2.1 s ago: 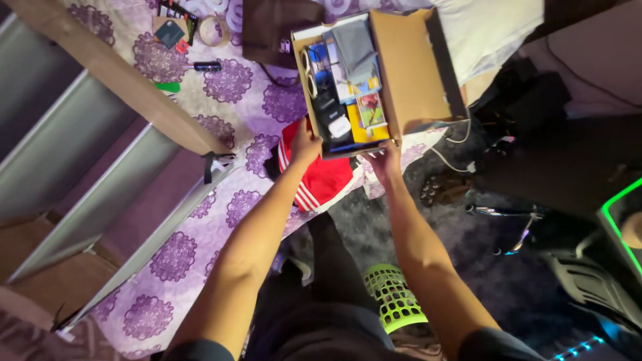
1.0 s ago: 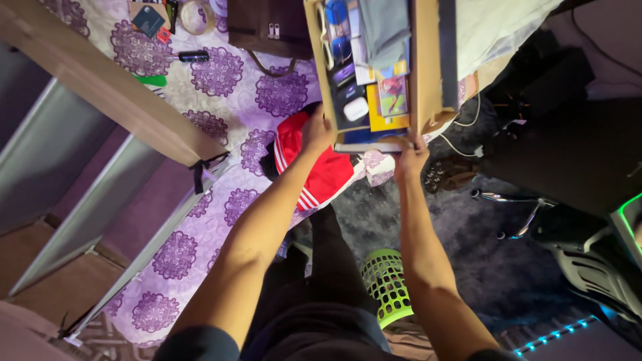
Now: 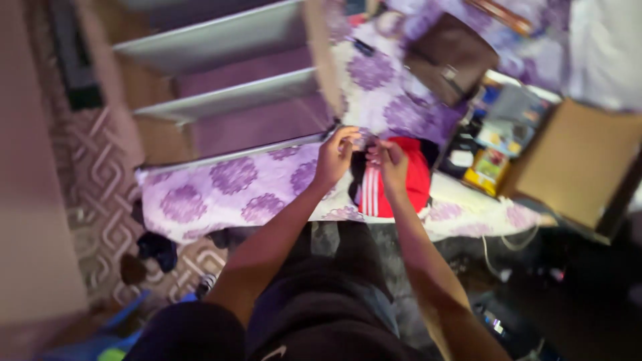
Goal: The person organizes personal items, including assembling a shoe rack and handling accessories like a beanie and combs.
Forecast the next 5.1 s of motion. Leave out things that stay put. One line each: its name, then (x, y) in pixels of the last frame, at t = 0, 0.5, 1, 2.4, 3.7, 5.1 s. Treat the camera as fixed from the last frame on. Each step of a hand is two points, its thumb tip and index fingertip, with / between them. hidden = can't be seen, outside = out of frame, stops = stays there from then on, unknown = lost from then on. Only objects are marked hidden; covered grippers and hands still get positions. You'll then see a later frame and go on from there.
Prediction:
brown fabric shoe rack with grey shelves: (216, 55) (216, 55) (235, 41) (254, 72) (254, 131) (234, 160)
left hand: (352, 140)/(356, 128) (233, 109)/(217, 90) (215, 107)/(212, 93) (226, 162)/(224, 160) (210, 208)/(215, 203) (150, 240)/(149, 239)
right hand: (382, 145)/(376, 143) (281, 103)/(272, 82) (277, 102)/(270, 83) (318, 145)/(317, 142) (303, 191)/(302, 186) (286, 229)/(284, 219)

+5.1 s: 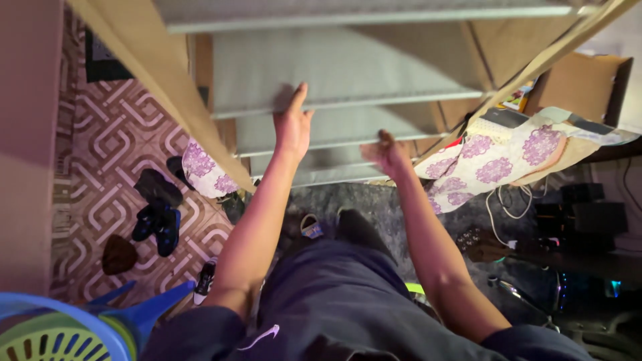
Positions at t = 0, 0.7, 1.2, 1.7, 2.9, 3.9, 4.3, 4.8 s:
brown fabric shoe rack with grey shelves: (341, 70) (341, 106) (345, 109) (341, 118) (250, 137) (95, 127) (42, 122) outside
left hand: (301, 91)/(297, 95) (280, 131)/(284, 127) (310, 129)/(307, 130) (309, 144)/(307, 145) (218, 212)/(232, 206) (82, 216)/(82, 207) (33, 206)/(36, 199) (3, 213)/(4, 206)
right hand: (383, 132)/(375, 131) (430, 105)/(425, 104) (435, 107)/(414, 107) (372, 154)/(361, 159) (315, 138)/(314, 134) (181, 117)/(184, 111) (120, 93)/(117, 88) (97, 112)/(98, 109)

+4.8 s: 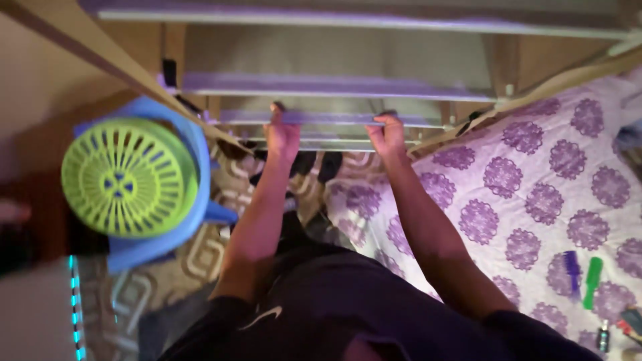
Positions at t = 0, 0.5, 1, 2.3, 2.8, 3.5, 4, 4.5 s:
brown fabric shoe rack with grey shelves: (336, 65) outside outside outside outside outside outside outside
left hand: (274, 109)/(280, 107) (255, 73)/(263, 74) (253, 53)/(257, 56) (320, 53)/(320, 59) (322, 48)/(325, 43) (317, 67)/(320, 69) (307, 76)/(309, 74) (309, 83)/(308, 80)
right hand: (378, 120)/(381, 119) (346, 86)/(346, 77) (345, 62)/(349, 54) (401, 28)/(405, 23) (407, 12)/(408, 14) (385, 32)/(381, 32) (368, 30)/(368, 33) (368, 48)/(369, 49)

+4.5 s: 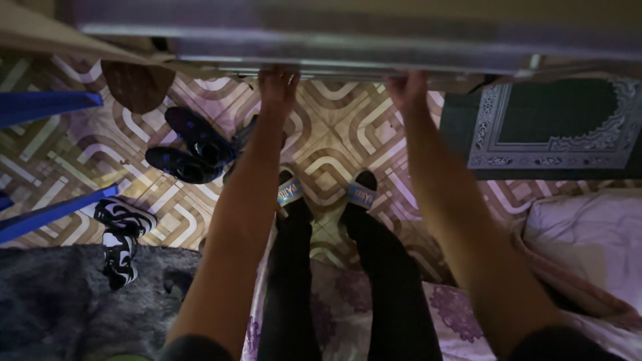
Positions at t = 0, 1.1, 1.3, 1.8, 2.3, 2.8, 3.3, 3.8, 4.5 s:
brown fabric shoe rack with grey shelves: (336, 35) (338, 32) (344, 32) (353, 38) hidden hidden (450, 20) (412, 25) outside
left hand: (273, 66)/(275, 58) (261, 65)/(267, 62) (262, 71)/(266, 66) (270, 76)/(274, 68) (277, 65)/(283, 60) (282, 124)/(299, 109) (214, 33)/outside (204, 9)/outside unknown
right hand: (404, 59)/(404, 63) (394, 64)/(385, 67) (396, 66)/(387, 68) (383, 73)/(377, 75) (400, 79)/(393, 78) (467, 104)/(450, 87) (535, 51)/(520, 47) (530, 39)/(523, 41) outside

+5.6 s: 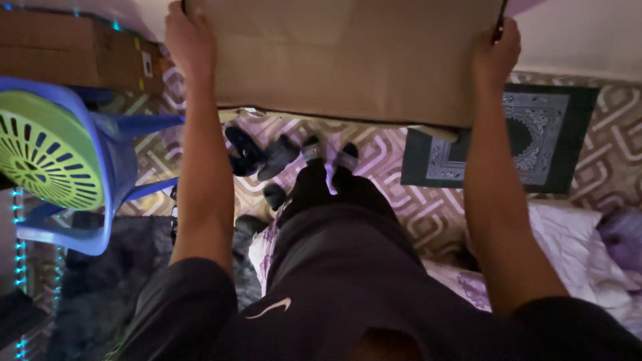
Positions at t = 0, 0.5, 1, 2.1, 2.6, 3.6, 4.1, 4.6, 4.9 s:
brown fabric shoe rack with grey shelves: (341, 58) (344, 60) (344, 58) (339, 75) (344, 75) outside stops
left hand: (200, 13)/(182, 2) (199, 24)/(193, 28) (199, 15)/(196, 19) (315, 120)/(310, 109) (312, 116)/(299, 101) (312, 168)/(285, 148) (196, 208)/(191, 196) (162, 222)/(147, 220) (178, 187)/(167, 184)
right hand: (491, 30)/(496, 22) (498, 44)/(498, 55) (500, 32)/(500, 36) (378, 128)/(383, 113) (376, 124)/(380, 107) (295, 132)/(270, 143) (212, 192)/(199, 208) (161, 210)/(163, 219) (173, 177)/(169, 182)

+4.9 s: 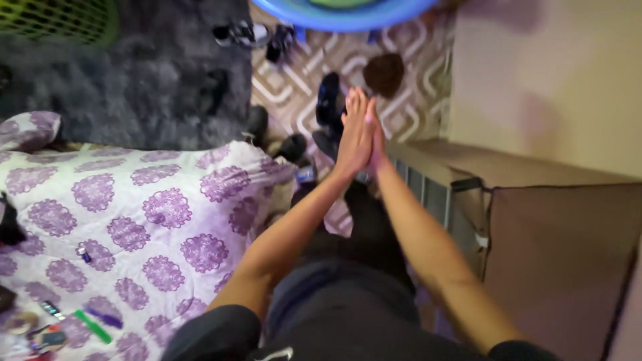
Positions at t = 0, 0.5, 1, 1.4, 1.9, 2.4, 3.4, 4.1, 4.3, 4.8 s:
brown knit beanie: (384, 74) (384, 74) (384, 74) (385, 91) (386, 96) (372, 107) (377, 128) (359, 140) (324, 165) (203, 337)
left hand: (369, 118)/(364, 95) (372, 87)/(371, 85) (360, 90)/(360, 86) (367, 101)/(366, 98) (363, 105)/(362, 104) (359, 107)/(359, 112) (325, 101)/(334, 94) (288, 153)/(309, 126) (273, 179)/(280, 177) (169, 295)/(181, 253)
right hand: (376, 107)/(359, 89) (374, 84)/(371, 80) (369, 89)/(376, 80) (369, 105)/(374, 104) (367, 120)/(369, 114) (383, 121)/(381, 123) (397, 109)/(392, 104) (332, 130)/(331, 102) (312, 155)/(306, 122) (269, 232)/(245, 216)

